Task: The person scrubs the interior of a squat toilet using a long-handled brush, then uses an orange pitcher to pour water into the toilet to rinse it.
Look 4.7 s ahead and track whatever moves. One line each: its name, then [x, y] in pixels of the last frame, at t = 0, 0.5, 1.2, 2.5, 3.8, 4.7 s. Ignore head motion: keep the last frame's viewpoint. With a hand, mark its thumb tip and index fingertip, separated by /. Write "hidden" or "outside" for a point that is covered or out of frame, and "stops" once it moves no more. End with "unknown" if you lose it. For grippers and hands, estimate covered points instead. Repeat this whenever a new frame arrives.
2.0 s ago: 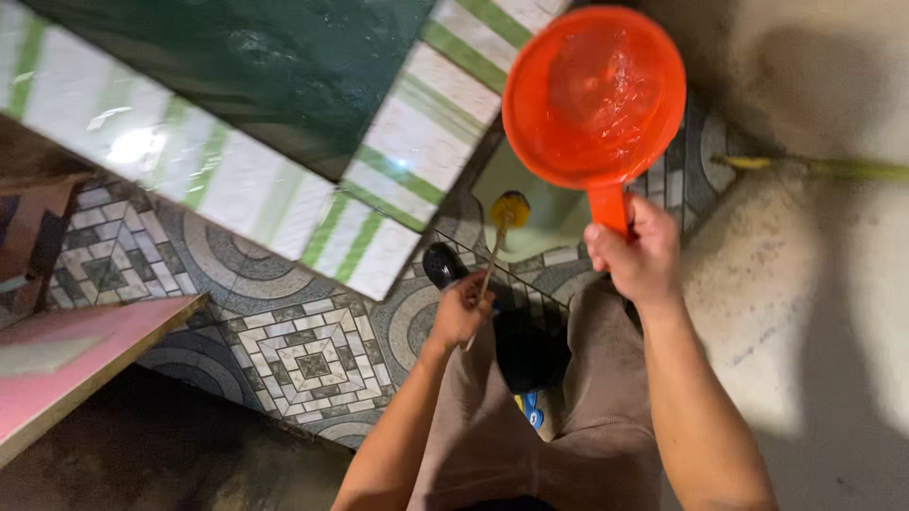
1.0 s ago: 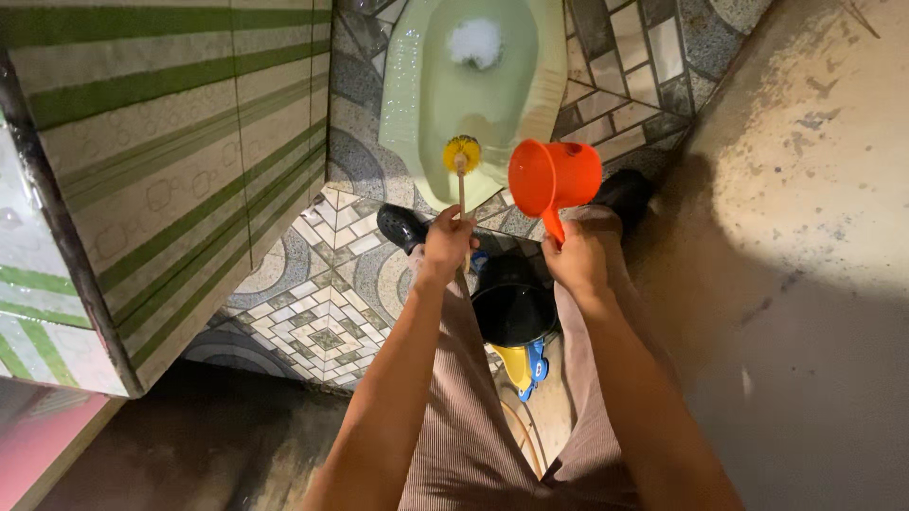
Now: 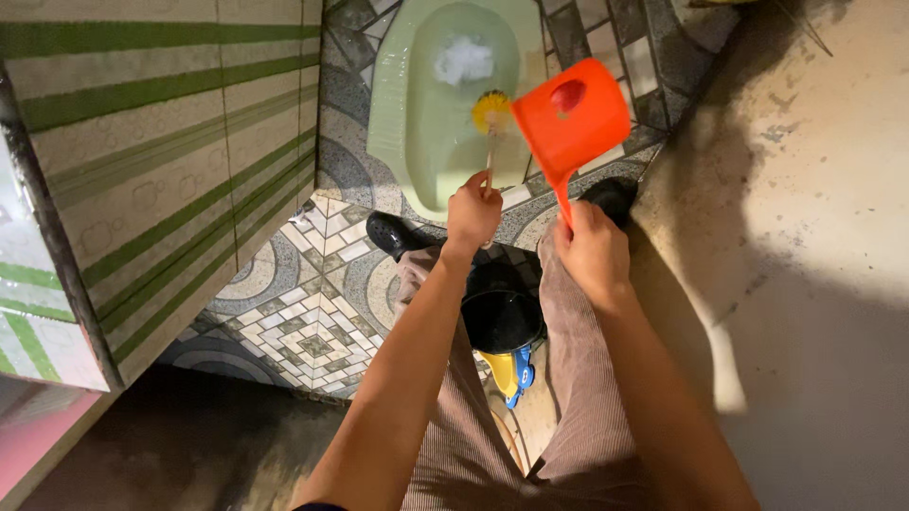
orange plastic pitcher with handle: [572, 121] [560, 112] outside outside hidden hidden
long-handled toilet brush with yellow and purple bristles: [490, 150] [395, 183] [338, 240] [402, 230] [417, 209] [448, 111]
left hand: [494, 192]/[488, 172] [418, 224]/[405, 204] [363, 308]/[354, 279] [390, 312]/[394, 291] [403, 245]/[397, 233] [415, 244]/[410, 230]
right hand: [560, 216]/[572, 214] [523, 217]/[533, 211] [230, 272]/[239, 231] [410, 277]/[419, 276] [442, 225]/[458, 231] [455, 137]/[452, 142]

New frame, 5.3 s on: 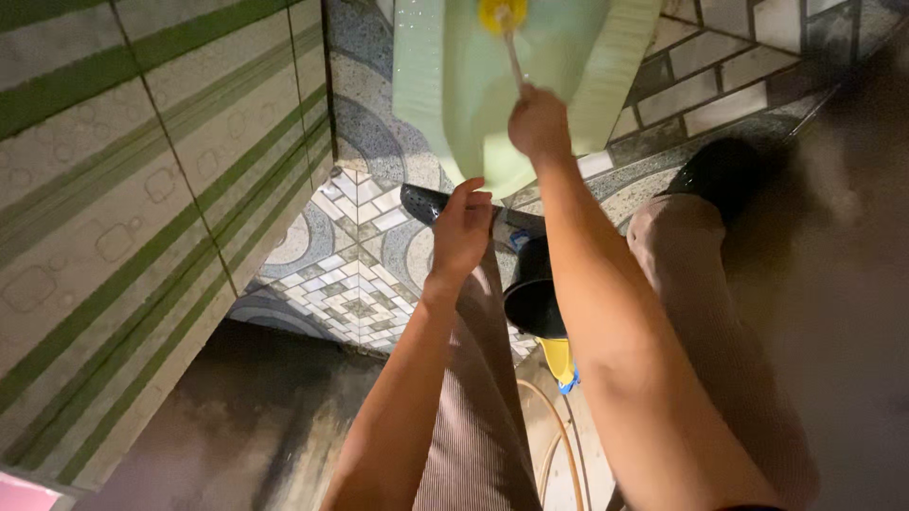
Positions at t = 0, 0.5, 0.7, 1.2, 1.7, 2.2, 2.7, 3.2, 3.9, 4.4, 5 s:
long-handled toilet brush with yellow and purple bristles: [513, 60] [516, 141] [558, 56] [570, 83] [553, 136] [548, 134] [519, 155] [517, 121] [554, 134] [509, 108] [507, 93]
left hand: [485, 203]/[480, 183] [490, 196]/[483, 179] [492, 200]/[486, 180] [483, 214]/[480, 196] [489, 205]/[487, 187] [495, 203]/[487, 183] [466, 178]/[458, 151] [475, 180]/[466, 154] [503, 177]/[493, 154] [488, 169]/[475, 141] [471, 193]/[463, 169]
right hand: [523, 105]/[521, 98] [522, 201]/[523, 198] [552, 113]/[550, 116] [562, 129]/[553, 142] [551, 177]/[550, 184] [551, 170]/[542, 172] [538, 202]/[541, 190] [528, 171]/[529, 169] [559, 188]/[567, 155] [532, 169]/[531, 134] [512, 172]/[518, 153]

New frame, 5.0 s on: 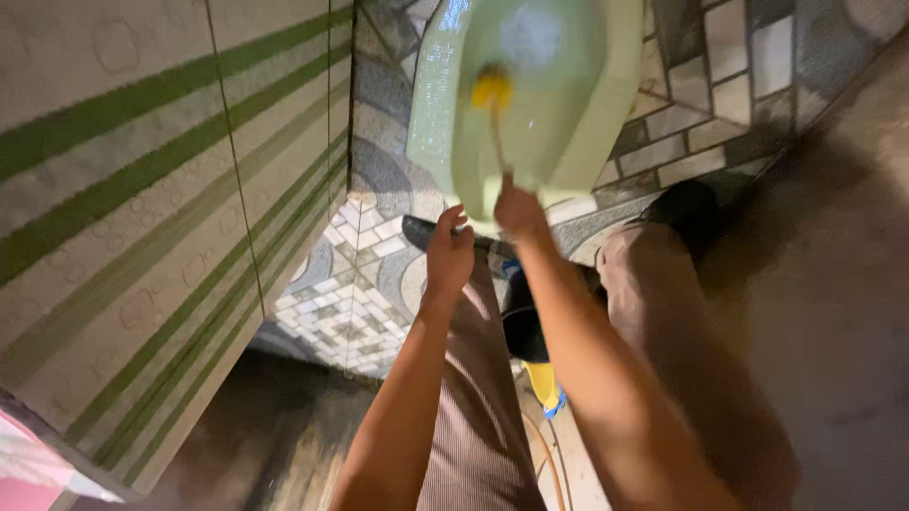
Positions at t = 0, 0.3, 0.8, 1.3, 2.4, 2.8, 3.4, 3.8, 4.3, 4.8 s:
long-handled toilet brush with yellow and purple bristles: [498, 139] [505, 212] [510, 228] [523, 221] [502, 170] [542, 139] [531, 149] [579, 99] [542, 144] [520, 224]
left hand: [467, 229]/[459, 207] [463, 236]/[455, 214] [458, 241]/[453, 222] [462, 239]/[459, 217] [470, 222]/[463, 198] [479, 228]/[475, 202] [474, 241]/[471, 214] [497, 234]/[494, 207] [496, 239]/[492, 212] [487, 256]/[481, 231]
right hand: [502, 208]/[507, 191] [514, 264]/[521, 245] [515, 271]/[522, 251] [527, 251]/[528, 250] [522, 216]/[520, 196] [539, 186]/[538, 182] [536, 196]/[539, 190] [585, 143]/[576, 150] [542, 186]/[541, 185] [518, 265]/[522, 255]

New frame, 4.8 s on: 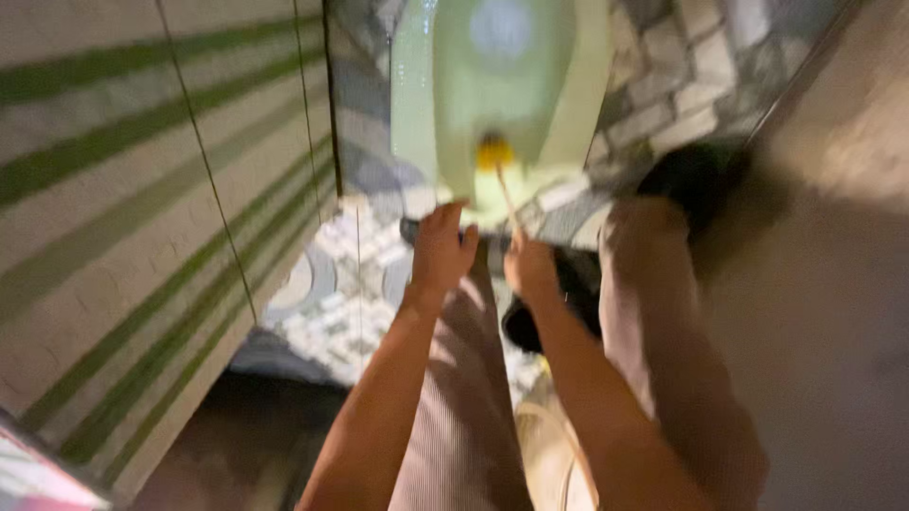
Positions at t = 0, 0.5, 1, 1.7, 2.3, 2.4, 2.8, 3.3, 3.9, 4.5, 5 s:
long-handled toilet brush with yellow and purple bristles: [508, 199] [495, 238] [497, 182] [441, 306] outside outside outside [349, 461] [289, 271] [302, 200] [264, 197]
left hand: [473, 226]/[465, 200] [465, 237]/[458, 212] [463, 241]/[455, 216] [378, 385]/[361, 353] outside outside outside outside/[329, 510] [242, 393]/[228, 375] [295, 314]/[278, 301] [217, 426]/[189, 407]
right hand: [511, 241]/[513, 231] [504, 276]/[503, 260] [510, 227]/[512, 227] [465, 350]/[453, 343] outside outside outside [410, 503]/[414, 491] [337, 301]/[337, 292] [337, 225]/[333, 215] [207, 416]/[179, 401]

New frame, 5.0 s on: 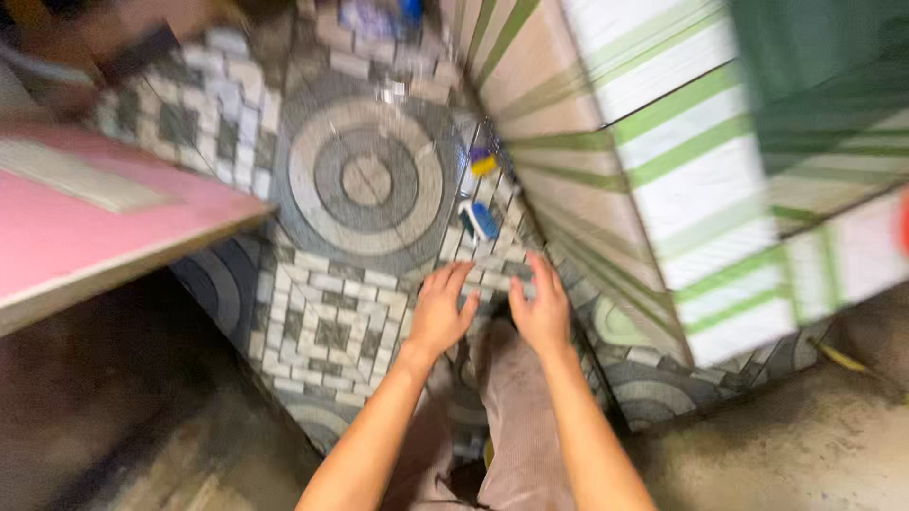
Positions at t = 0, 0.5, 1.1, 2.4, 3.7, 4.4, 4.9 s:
orange plastic pitcher with handle: [902, 223] [902, 223] [768, 7] [841, 275] [772, 355] [828, 28] [633, 100]
left hand: [475, 293]/[469, 260] [694, 254]/[707, 213] [710, 197]/[693, 157] [777, 348]/[813, 324] [712, 336]/[730, 314] [670, 190]/[661, 141] [679, 218]/[663, 162]
right hand: [514, 279]/[532, 251] outside [784, 124]/[816, 76] [846, 352]/[853, 353] [761, 380]/[785, 380] [797, 164]/[850, 124] [631, 138]/[645, 135]

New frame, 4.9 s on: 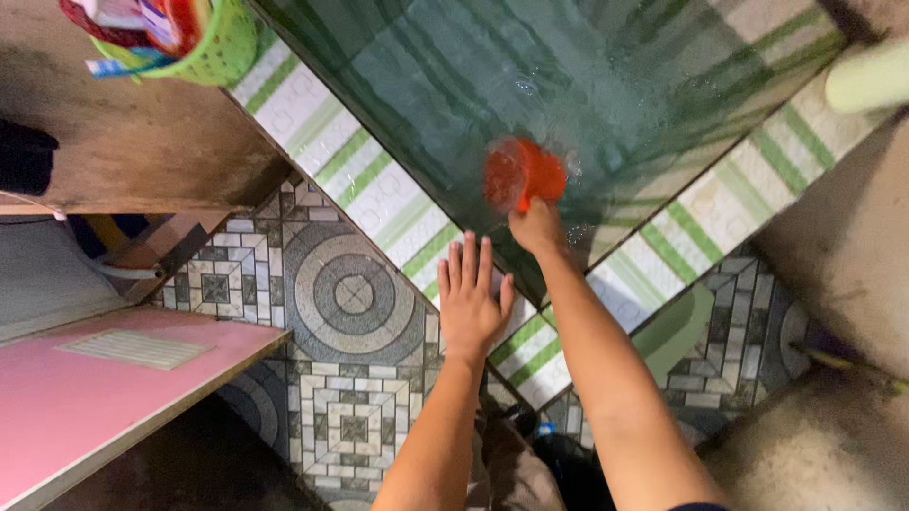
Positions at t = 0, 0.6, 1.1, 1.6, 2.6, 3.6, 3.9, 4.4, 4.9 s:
orange plastic pitcher with handle: [524, 175] [590, 140] [728, 337] [683, 427] [726, 410] [553, 136] [500, 177] [555, 194] [670, 340]
left hand: [507, 277]/[483, 239] [503, 245]/[477, 206] [577, 338]/[578, 296] [629, 372]/[622, 365] [570, 363]/[563, 352] [480, 258]/[452, 227] [470, 259]/[443, 228] [478, 262]/[454, 231] [487, 254]/[466, 220]
right hand: [511, 210]/[526, 204] [563, 219]/[573, 223] [680, 402]/[687, 398] [646, 456]/[647, 460] [683, 446]/[698, 440] [549, 219]/[555, 193] [503, 213]/[508, 207] [566, 274]/[581, 278] [643, 411]/[653, 408]

